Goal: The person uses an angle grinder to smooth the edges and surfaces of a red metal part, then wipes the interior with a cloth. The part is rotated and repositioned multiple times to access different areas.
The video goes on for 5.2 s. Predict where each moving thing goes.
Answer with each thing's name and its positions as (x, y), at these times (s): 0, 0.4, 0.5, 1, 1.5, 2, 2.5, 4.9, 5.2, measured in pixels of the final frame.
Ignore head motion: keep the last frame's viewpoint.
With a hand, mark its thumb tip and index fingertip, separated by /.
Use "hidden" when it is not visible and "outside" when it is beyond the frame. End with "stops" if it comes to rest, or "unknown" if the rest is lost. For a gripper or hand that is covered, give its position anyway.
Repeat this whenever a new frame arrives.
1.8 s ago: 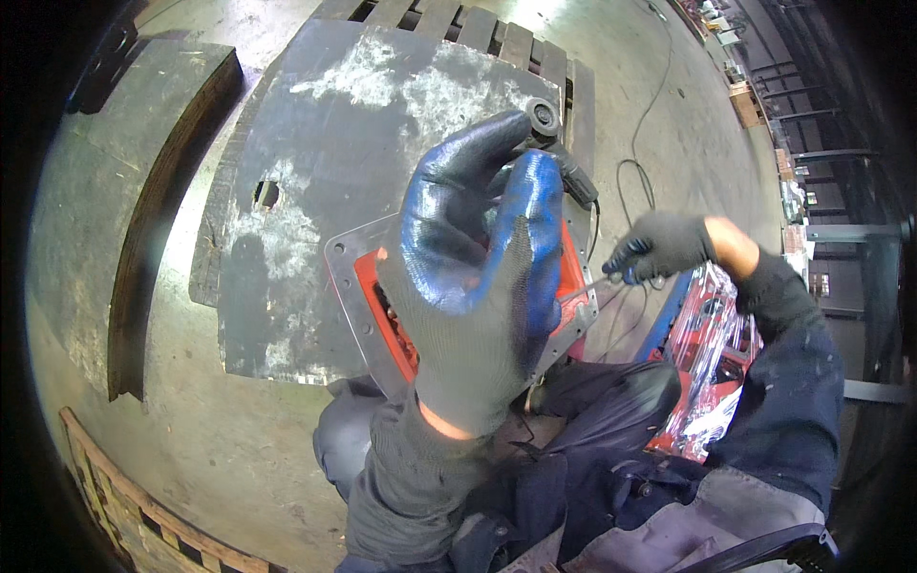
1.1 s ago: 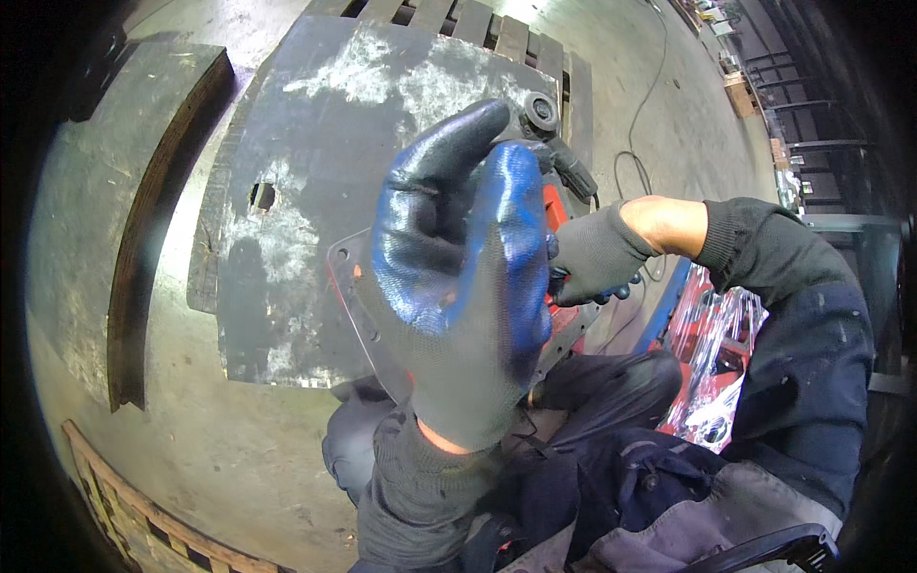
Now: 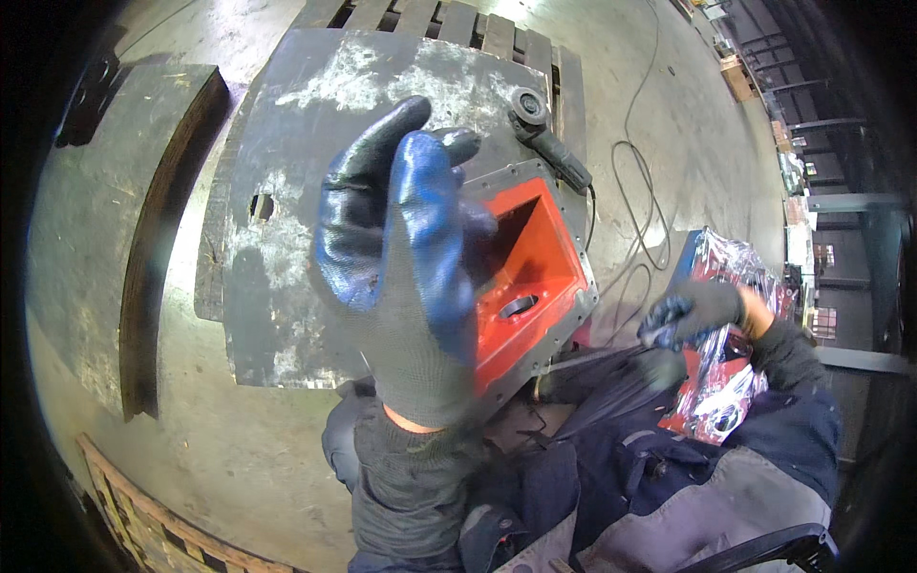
red cast metal housing with gray flange: (480, 289) (480, 289) (480, 289) (480, 289) (480, 289) (480, 289) (480, 289) (444, 266) (443, 270)
metal hand file: (619, 354) (593, 306) (575, 306) (572, 304) (546, 284) (552, 293) (584, 380) (549, 249) (498, 321)
left hand: (391, 145)/(407, 111) (362, 151)/(367, 113) (368, 155)/(370, 115) (410, 140)/(411, 115) (400, 131)/(400, 107) (395, 131)/(397, 107) (379, 157)/(377, 121) (461, 350)/(439, 326) (329, 267)/(253, 274)
right hand: (657, 340)/(641, 334) (633, 346)/(623, 337) (616, 350)/(607, 336) (628, 317)/(609, 301) (599, 262)/(580, 259) (621, 303)/(611, 299) (624, 392)/(623, 386) (552, 261)/(542, 262) (520, 363)/(516, 365)

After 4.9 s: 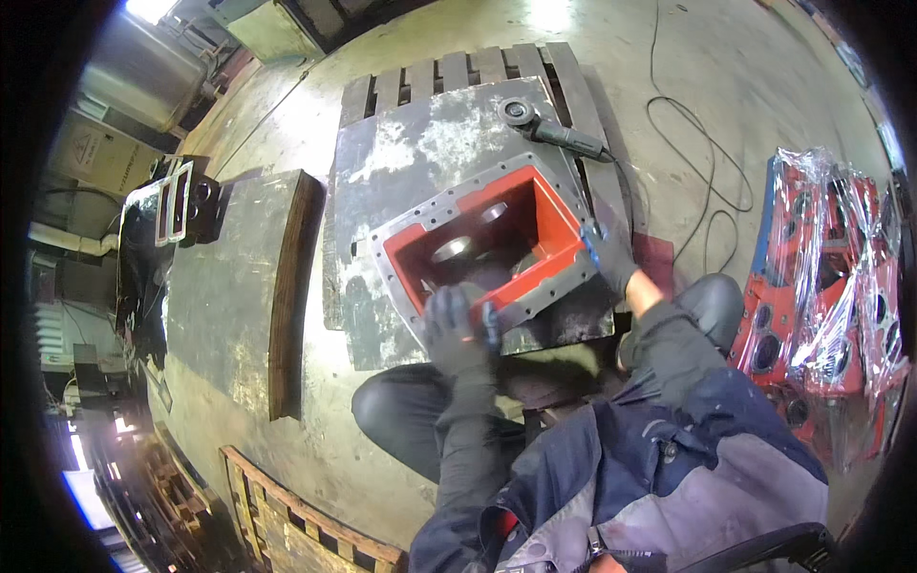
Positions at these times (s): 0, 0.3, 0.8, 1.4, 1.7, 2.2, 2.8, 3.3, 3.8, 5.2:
metal hand file: (585, 218) (542, 286) (559, 180) (559, 276) (600, 298) (536, 288) (541, 278) (542, 307) (543, 304) (508, 262)
left hand: (491, 305)/(464, 286) (393, 263)/(347, 275) (447, 262)/(384, 291) (436, 236)/(389, 207) (486, 219)/(454, 184) (633, 348)/(648, 322) (626, 340)/(626, 332) (626, 325)/(626, 305) (627, 327)/(629, 303) (615, 341)/(615, 322)
right hand: (587, 227)/(587, 232) (569, 322)/(571, 325) (567, 216)/(573, 216) (563, 320)/(562, 321) (617, 325)/(616, 308) (594, 304)/(581, 291) (606, 315)/(591, 295) (603, 303)/(596, 297) (609, 304)/(599, 295) (540, 226)/(536, 221)

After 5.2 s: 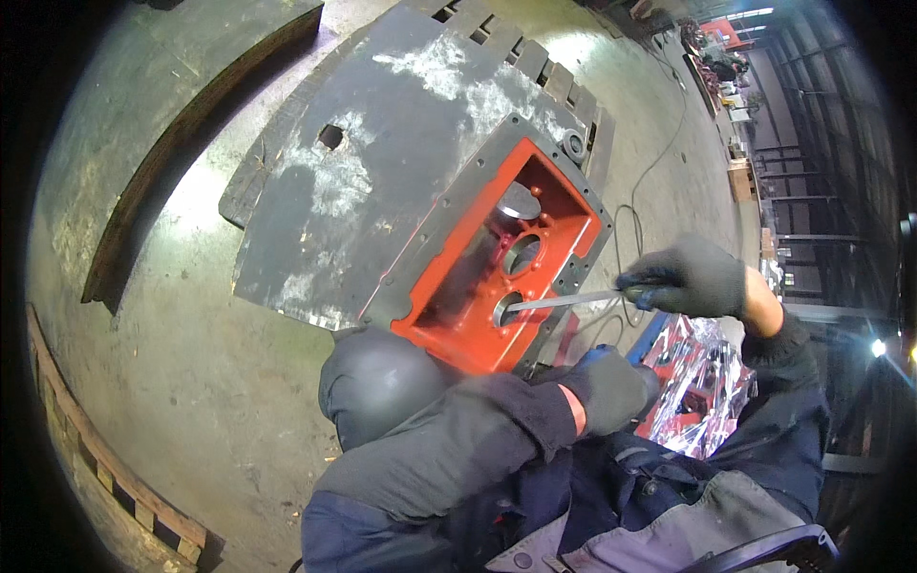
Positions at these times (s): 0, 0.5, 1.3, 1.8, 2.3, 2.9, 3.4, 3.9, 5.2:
metal hand file: (576, 299) (574, 299) (515, 257) (514, 258) (491, 272) (518, 242) (511, 260) (670, 275) (547, 227)
left hand: (624, 409)/(625, 393) (629, 391)/(618, 386) (616, 380)/(617, 363) (621, 367)/(610, 351) (613, 368)/(610, 355) (612, 371)/(605, 357) (616, 369)/(613, 358) (636, 374)/(628, 363) (625, 367)/(623, 357)
right hand: (649, 302)/(634, 289) (584, 313)/(575, 303) (562, 295)/(558, 288) (557, 294)/(554, 285) (556, 302)/(549, 299) (563, 296)/(561, 283) (558, 295)/(555, 286) (690, 307)/(686, 286) (573, 224)/(578, 214)

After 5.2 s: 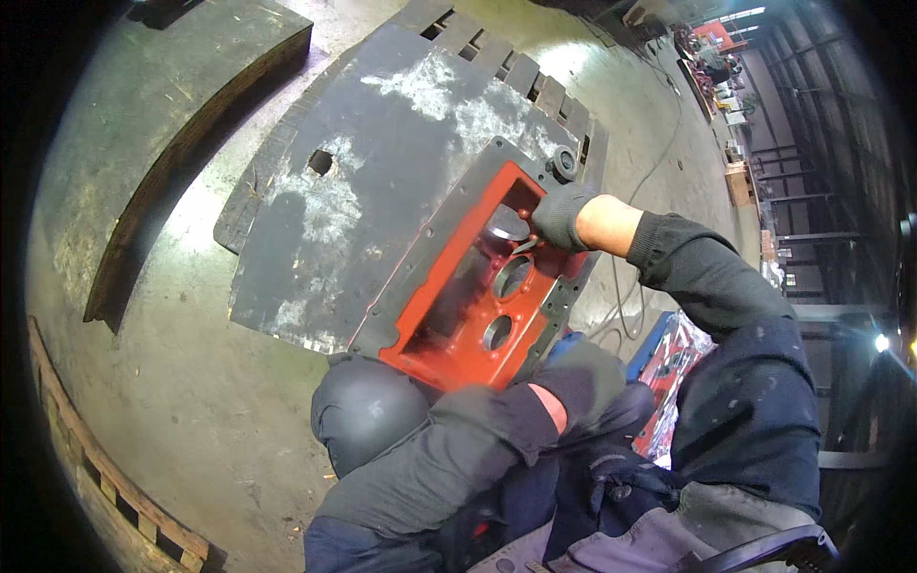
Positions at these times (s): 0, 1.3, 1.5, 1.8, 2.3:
red cast metal housing with gray flange: (484, 276) (483, 276) (463, 274) (441, 265) (421, 262)
metal hand file: (526, 245) (549, 211) (536, 214) (541, 207) (501, 188)
left hand: (609, 383)/(607, 372) (564, 374)/(562, 348) (542, 356)/(541, 309) (507, 345)/(476, 285) (491, 346)/(469, 285)
right hand: (551, 241)/(557, 230) (579, 235)/(579, 213) (561, 245)/(564, 235) (562, 230)/(563, 219) (518, 203)/(516, 195)

